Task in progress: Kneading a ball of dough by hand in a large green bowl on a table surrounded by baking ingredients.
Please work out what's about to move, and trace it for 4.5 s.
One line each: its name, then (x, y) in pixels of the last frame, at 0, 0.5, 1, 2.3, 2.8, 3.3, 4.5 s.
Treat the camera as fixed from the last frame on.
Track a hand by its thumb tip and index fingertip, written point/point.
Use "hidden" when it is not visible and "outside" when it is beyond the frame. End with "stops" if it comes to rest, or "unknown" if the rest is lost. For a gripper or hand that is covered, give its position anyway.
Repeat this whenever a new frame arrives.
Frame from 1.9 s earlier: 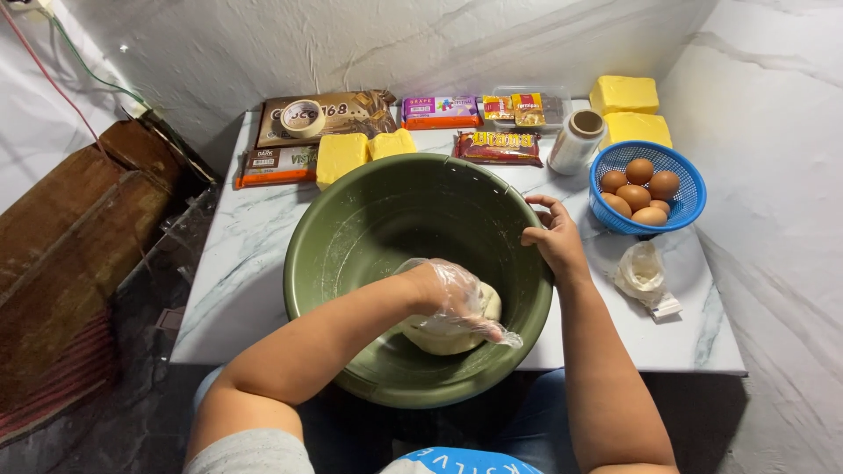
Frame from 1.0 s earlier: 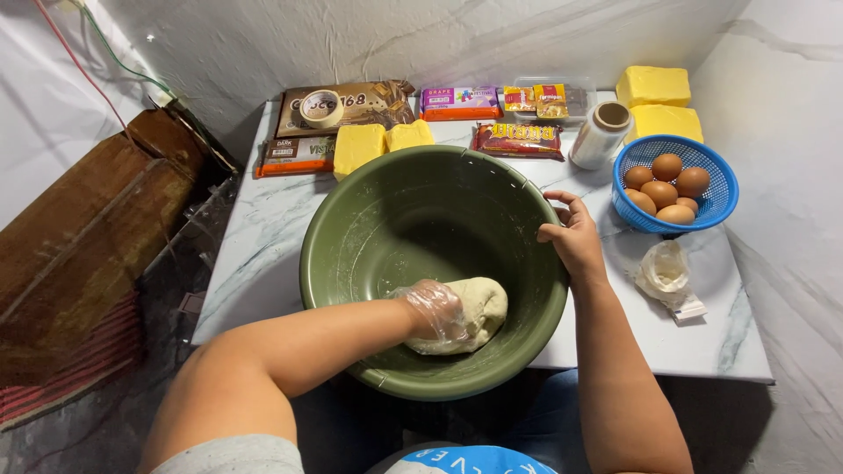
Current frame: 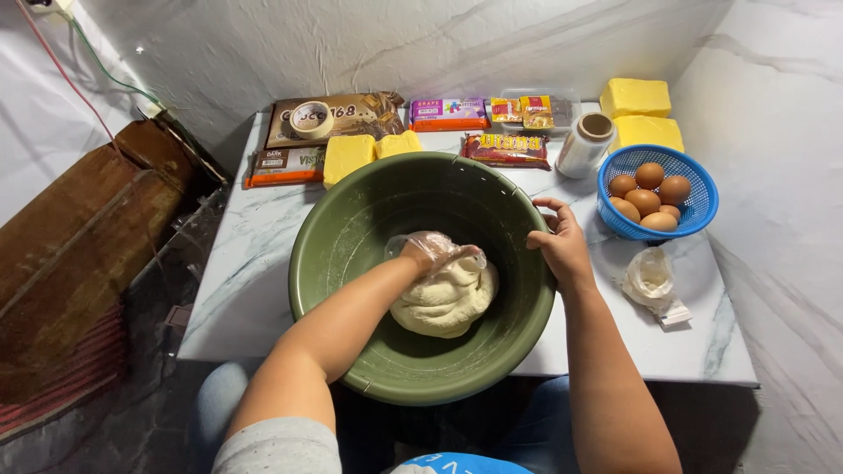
ball of pale dough: (444, 295) (441, 298) (431, 297) (408, 317) (422, 345) (443, 313) (446, 297)
large green plastic bowl: (423, 278) (421, 279) (415, 287) (426, 314) (428, 307) (429, 301) (423, 295)
left hand: (476, 250)/(446, 267) (483, 263)/(480, 247) (478, 317)/(487, 276) (398, 333)/(398, 307) (448, 366)/(436, 366) (463, 340)/(453, 330) (483, 304)/(470, 254)

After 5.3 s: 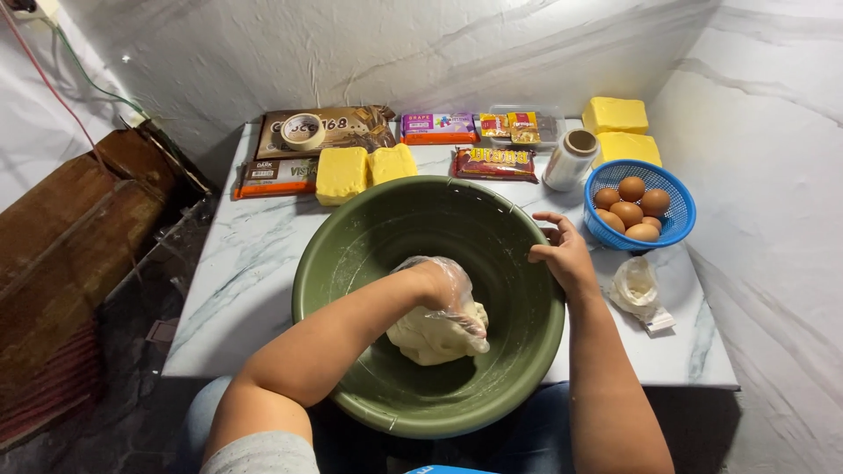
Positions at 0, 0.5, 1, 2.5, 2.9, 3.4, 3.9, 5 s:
ball of pale dough: (437, 325) (428, 345) (435, 346) (443, 335) (448, 332) (441, 333) (437, 332) (481, 351)
left hand: (476, 343)/(455, 310) (455, 341)/(449, 315) (444, 339)/(452, 321) (471, 328)/(472, 306) (474, 311)/(478, 290) (468, 318)/(491, 283) (465, 323)/(503, 266) (472, 209)/(450, 201)
right hand: (532, 264)/(533, 217) (532, 264)/(535, 217) (534, 264)/(536, 217) (531, 260)/(535, 214) (529, 259)/(533, 215) (530, 263)/(534, 216) (527, 265)/(533, 214) (451, 299)/(475, 262)

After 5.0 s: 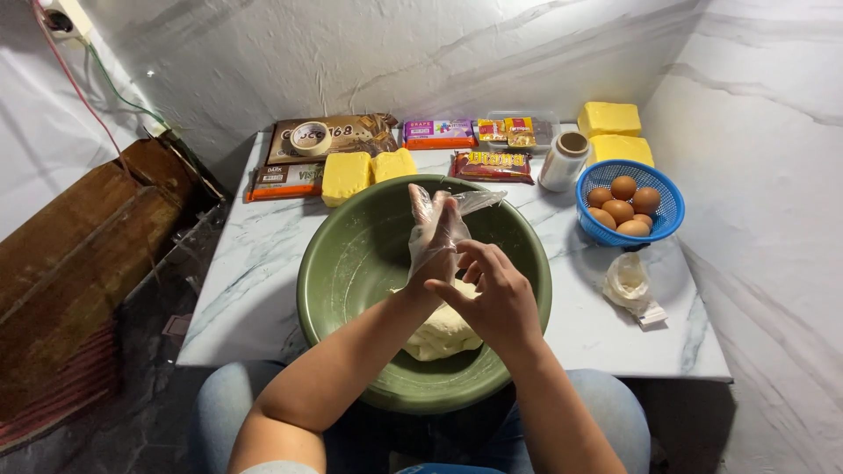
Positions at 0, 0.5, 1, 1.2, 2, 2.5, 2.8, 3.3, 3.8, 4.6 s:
left hand: (456, 200)/(440, 196) (494, 227)/(428, 159) (409, 188)/(435, 179) (413, 192)/(446, 180) (365, 185)/(416, 157) (375, 198)/(415, 160) (486, 230)/(444, 161) (499, 249)/(487, 185) (466, 268)/(441, 232) (451, 298)/(421, 284)
right hand: (436, 282)/(458, 248) (450, 267)/(445, 266) (419, 293)/(439, 273) (441, 282)/(449, 260) (414, 311)/(434, 293) (407, 318)/(405, 329) (395, 330)/(423, 296) (425, 307)/(410, 305) (513, 237)/(527, 219) (526, 253)/(531, 216)

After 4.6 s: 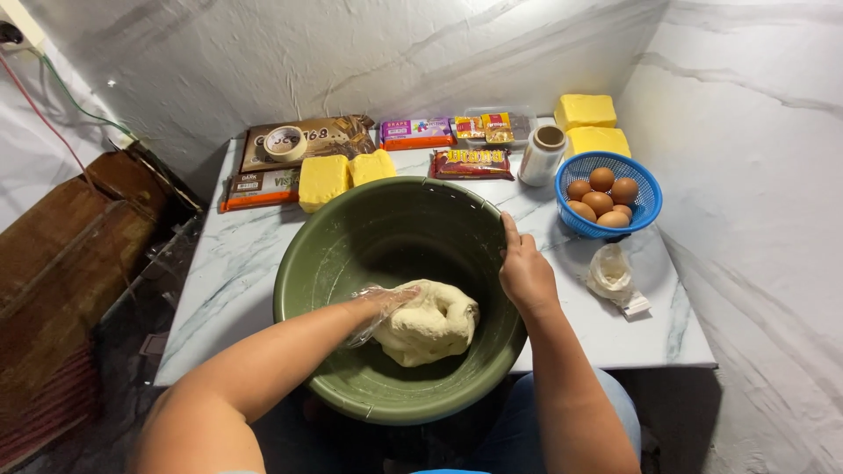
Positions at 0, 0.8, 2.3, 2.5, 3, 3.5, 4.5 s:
ball of pale dough: (427, 323) (429, 323) (427, 294) (425, 293) (408, 293) (413, 298) (391, 279)
left hand: (434, 300)/(404, 287) (480, 383)/(455, 348) (422, 251)/(412, 259) (437, 241)/(416, 256) (448, 218)/(443, 206) (455, 348)/(477, 336) (416, 251)/(413, 246)

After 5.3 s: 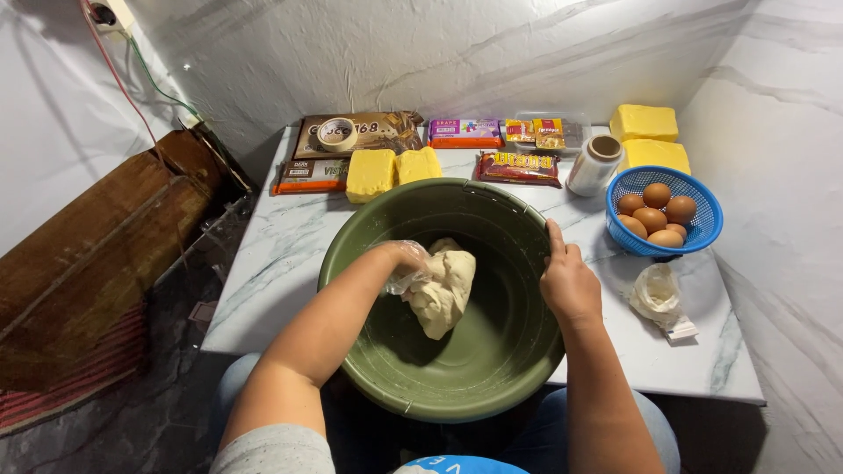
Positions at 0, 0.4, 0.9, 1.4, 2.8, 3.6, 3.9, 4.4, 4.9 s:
ball of pale dough: (440, 287) (459, 298) (464, 302) (461, 299) (468, 301) (470, 306) (472, 304) (471, 306) (475, 315)
left hand: (444, 288)/(444, 276) (450, 304)/(451, 290) (487, 273)/(468, 264) (464, 333)/(509, 292) (481, 295)/(487, 286) (503, 301)/(501, 253) (507, 289)/(482, 256) (503, 289)/(473, 272) (502, 320)/(486, 313)

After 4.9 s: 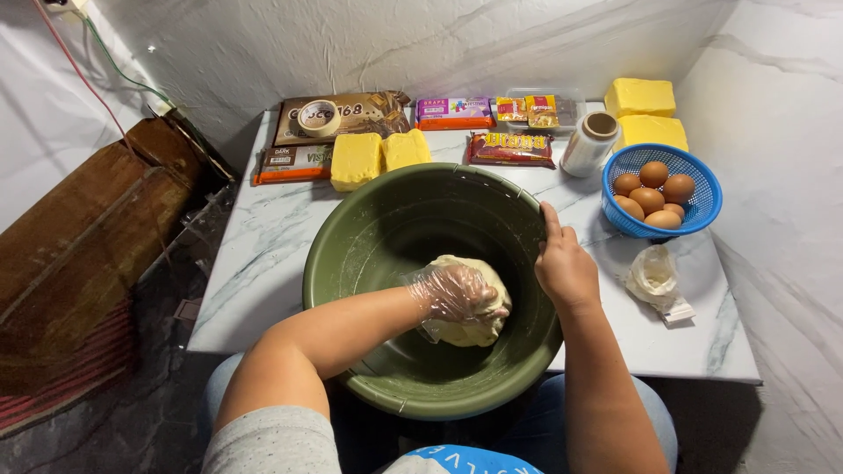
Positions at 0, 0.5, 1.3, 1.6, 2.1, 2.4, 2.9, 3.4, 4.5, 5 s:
ball of pale dough: (465, 302) (469, 322) (447, 327) (445, 325) (457, 320) (460, 314) (465, 304) (470, 291) (464, 282) (466, 285)
left hand: (492, 306)/(476, 299) (494, 377)/(478, 360) (442, 380)/(434, 361) (442, 371)/(440, 355) (454, 343)/(449, 336) (466, 333)/(459, 331) (482, 311)/(473, 317) (494, 294)/(475, 290) (518, 273)/(486, 283) (496, 217)/(505, 205)

